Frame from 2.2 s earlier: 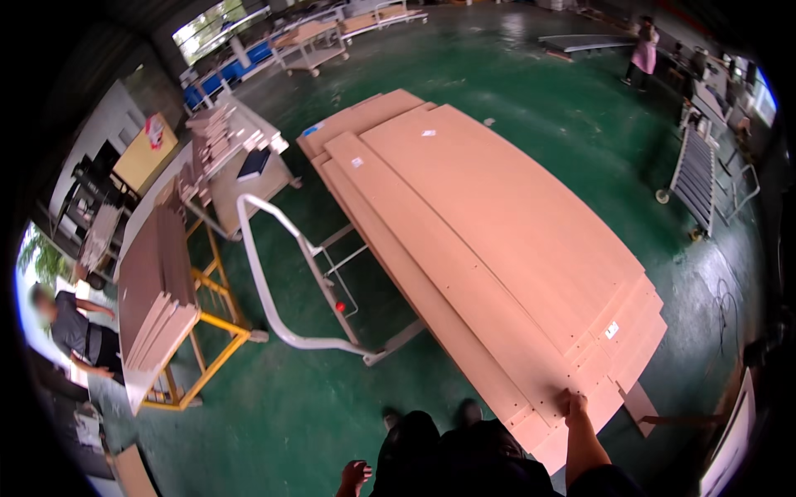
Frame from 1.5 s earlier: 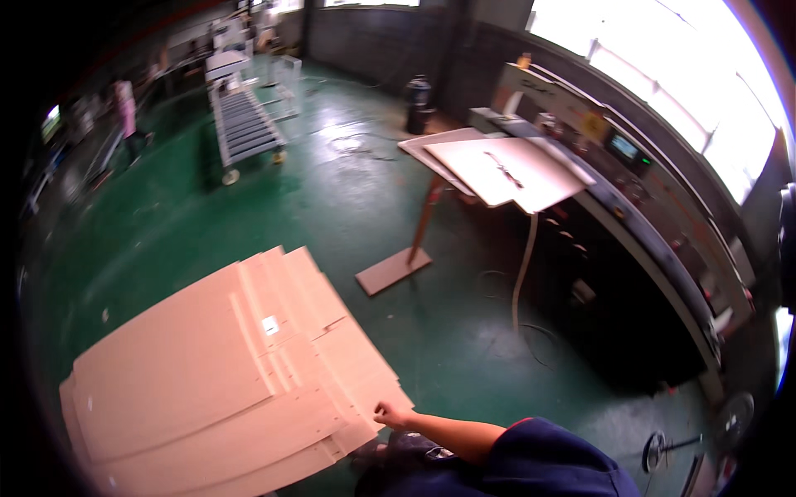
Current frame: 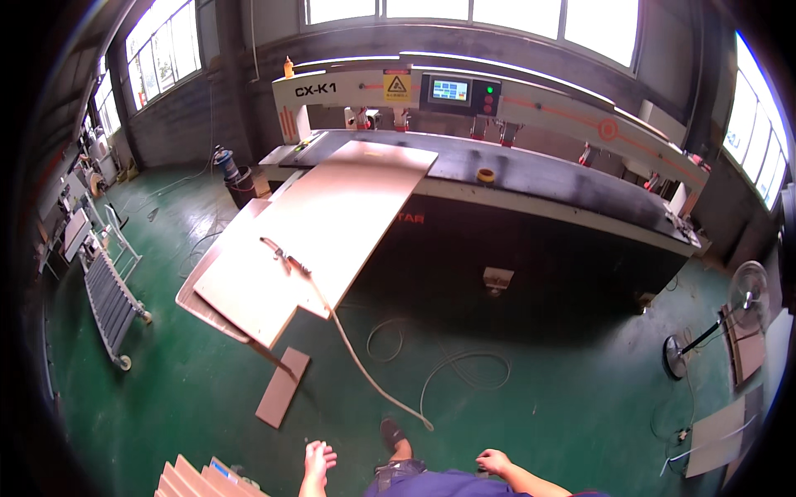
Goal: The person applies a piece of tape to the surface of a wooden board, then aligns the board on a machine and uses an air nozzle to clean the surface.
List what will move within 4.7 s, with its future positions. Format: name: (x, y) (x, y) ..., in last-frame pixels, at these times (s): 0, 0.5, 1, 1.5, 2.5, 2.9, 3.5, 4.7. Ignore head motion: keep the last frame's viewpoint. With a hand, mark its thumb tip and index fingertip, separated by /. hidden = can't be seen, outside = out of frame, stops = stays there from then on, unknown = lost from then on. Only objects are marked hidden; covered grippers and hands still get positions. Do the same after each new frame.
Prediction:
metal air blow gun with hose: (286, 258) (287, 260) (335, 222) (378, 203) (428, 151) (453, 144) (449, 136) (405, 130)
left hand: (322, 443)/(320, 440) (351, 339)/(356, 341) (411, 263)/(415, 270) (461, 240)/(460, 246) (402, 182)/(395, 186) (422, 155)/(421, 150) (422, 161)/(422, 161) (369, 149)/(366, 150)
right hand: (476, 460)/(477, 460) (466, 398)/(466, 398) (417, 257)/(408, 269) (418, 212)/(403, 221) (430, 165)/(432, 167) (456, 168)/(456, 172) (454, 166)/(455, 168) (419, 159)/(422, 160)

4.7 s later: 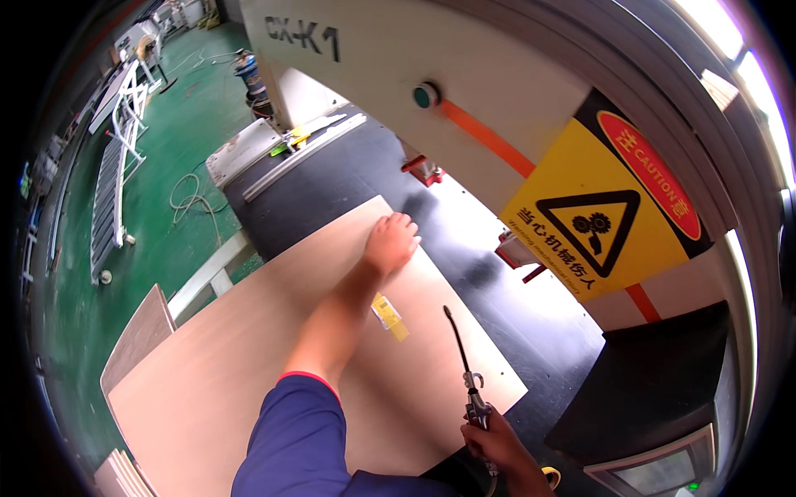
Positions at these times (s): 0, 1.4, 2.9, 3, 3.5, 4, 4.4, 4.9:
metal air blow gun with hose: (474, 400) outside outside outside outside outside outside outside
left hand: (417, 240)/(411, 234) outside outside outside outside outside outside outside
right hand: (462, 427)/(470, 421) outside outside outside outside outside outside outside

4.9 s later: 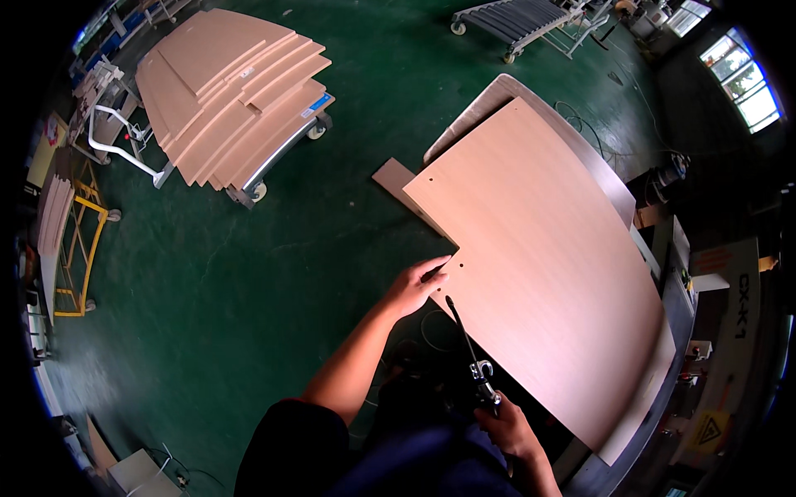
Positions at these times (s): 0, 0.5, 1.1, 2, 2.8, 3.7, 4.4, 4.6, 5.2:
metal air blow gun with hose: (483, 379) (505, 378) (530, 364) (530, 376) (496, 403) (470, 386) (330, 404) (294, 384) (313, 335)
left hand: (446, 276)/(448, 258) (437, 291)/(440, 278) (440, 305)/(434, 294) (459, 296)/(456, 264) (428, 311)/(424, 282) (417, 282)/(421, 286) (422, 281)/(427, 280) (430, 270)/(435, 270) (422, 286)/(417, 290)
right hand: (477, 414)/(484, 410) (495, 410)/(499, 409) (520, 390)/(522, 393) (514, 403)/(520, 396) (490, 440)/(495, 435) (447, 402)/(451, 403) (298, 402)/(300, 408) (260, 379)/(260, 390) (283, 316)/(286, 322)

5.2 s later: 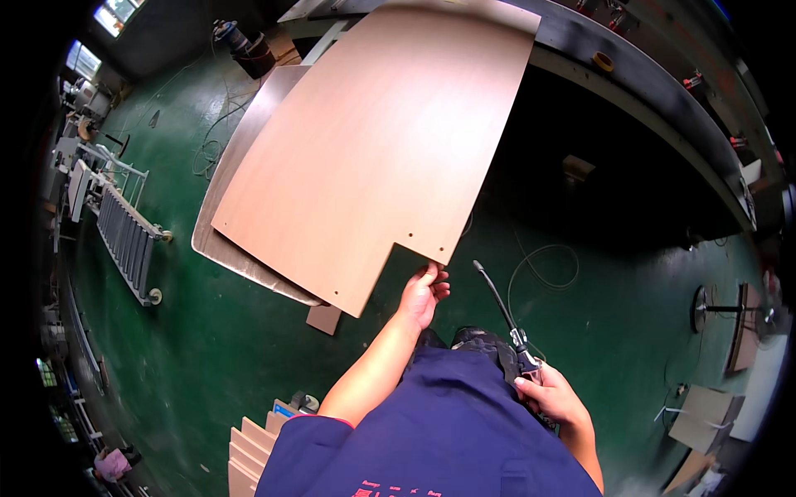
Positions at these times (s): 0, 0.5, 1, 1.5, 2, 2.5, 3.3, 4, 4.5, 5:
metal air blow gun with hose: (522, 349) (479, 393) (436, 394) (394, 370) (380, 339) (374, 345) (357, 347) hidden hidden (379, 361)
left hand: (435, 264)/(439, 266) (417, 277)/(415, 263) (390, 240)/(406, 211) (403, 240)/(413, 218) (405, 243)/(417, 219) (406, 247)/(421, 221) (395, 217)/(406, 197) (411, 217)/(418, 201) (411, 219)/(419, 201) (417, 212)/(423, 198)
right hand: (517, 381)/(520, 376) (462, 415)/(463, 417) (417, 420)/(418, 417) (369, 387)/(372, 383) (353, 356)/(356, 354) (350, 358)/(353, 360) (331, 363)/(337, 364) (321, 362)/(334, 359) (324, 364)/(339, 357) (333, 370)/(342, 366)

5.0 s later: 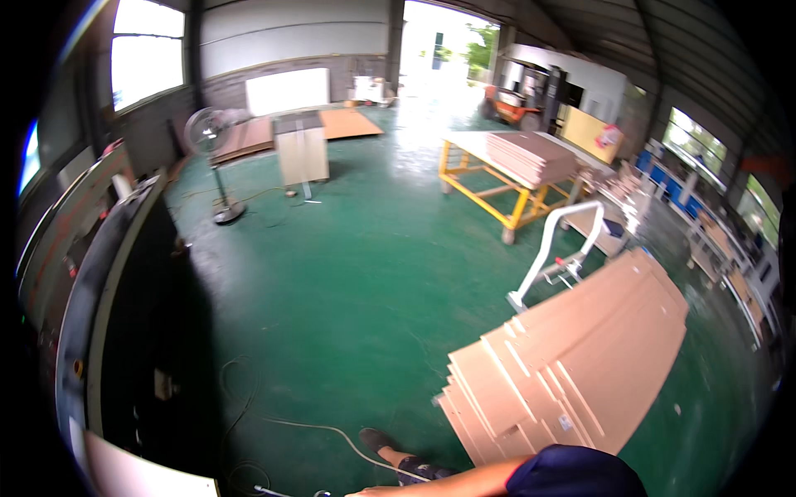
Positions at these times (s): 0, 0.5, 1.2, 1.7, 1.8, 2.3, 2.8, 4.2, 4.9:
metal air blow gun with hose: (317, 493) outside outside (356, 495) (356, 496) outside outside (343, 486) (316, 446)
left hand: outside (224, 485)/(209, 481) outside outside outside unknown
right hand: outside outside/(343, 490) outside outside outside outside outside (364, 494)/(371, 486) (335, 447)/(340, 443)

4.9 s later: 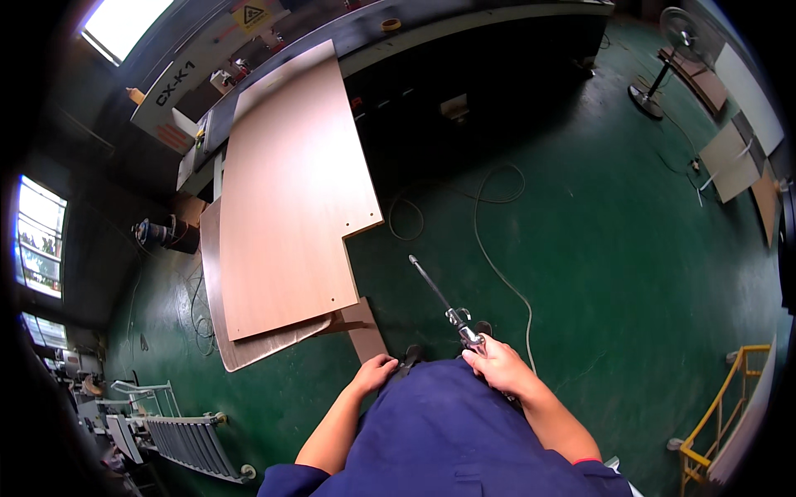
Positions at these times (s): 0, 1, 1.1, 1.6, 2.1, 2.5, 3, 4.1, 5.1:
metal air blow gun with hose: (464, 329) (481, 259) (470, 243) (424, 180) (367, 83) (358, 93) (364, 68) (335, 49) (304, 75)
left hand: (396, 362)/(394, 364) (363, 249)/(375, 246) (362, 244)/(379, 239) (373, 255)/(383, 249) (371, 271)/(378, 271) (404, 265)/(412, 266) (397, 194)/(408, 197) (355, 157)/(356, 136) (290, 103)/(281, 89)
right hand: (467, 354)/(472, 353) (491, 280)/(499, 279) (482, 260)/(490, 259) (435, 190)/(438, 191) (370, 89)/(377, 92) (359, 97)/(365, 103) (363, 72)/(371, 78) (334, 53)/(343, 57) (331, 65)/(325, 71)

